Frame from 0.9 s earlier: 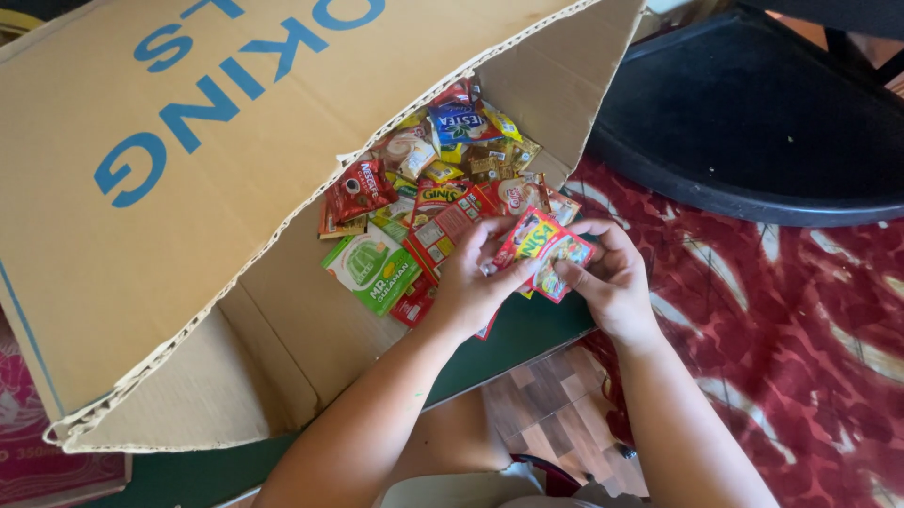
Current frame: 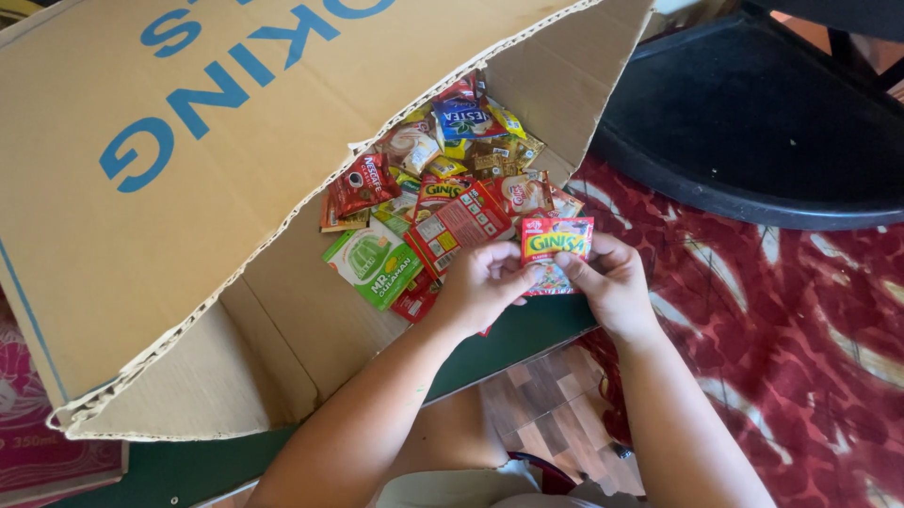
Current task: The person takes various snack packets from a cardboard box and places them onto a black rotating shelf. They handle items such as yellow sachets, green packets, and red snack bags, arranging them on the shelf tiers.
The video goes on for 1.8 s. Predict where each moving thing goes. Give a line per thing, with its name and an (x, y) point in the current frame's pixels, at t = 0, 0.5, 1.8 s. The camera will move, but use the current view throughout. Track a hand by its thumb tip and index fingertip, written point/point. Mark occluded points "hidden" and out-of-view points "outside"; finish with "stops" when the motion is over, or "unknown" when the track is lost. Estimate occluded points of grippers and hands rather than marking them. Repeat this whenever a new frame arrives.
red Ginisa seasoning sachet: (555, 254) (553, 249) (562, 273)
left hand: (540, 270)/(541, 266) (533, 259)/(534, 253) (550, 284)/(543, 286)
right hand: (562, 258)/(555, 242) (560, 260)/(557, 235) (584, 242)/(572, 249)

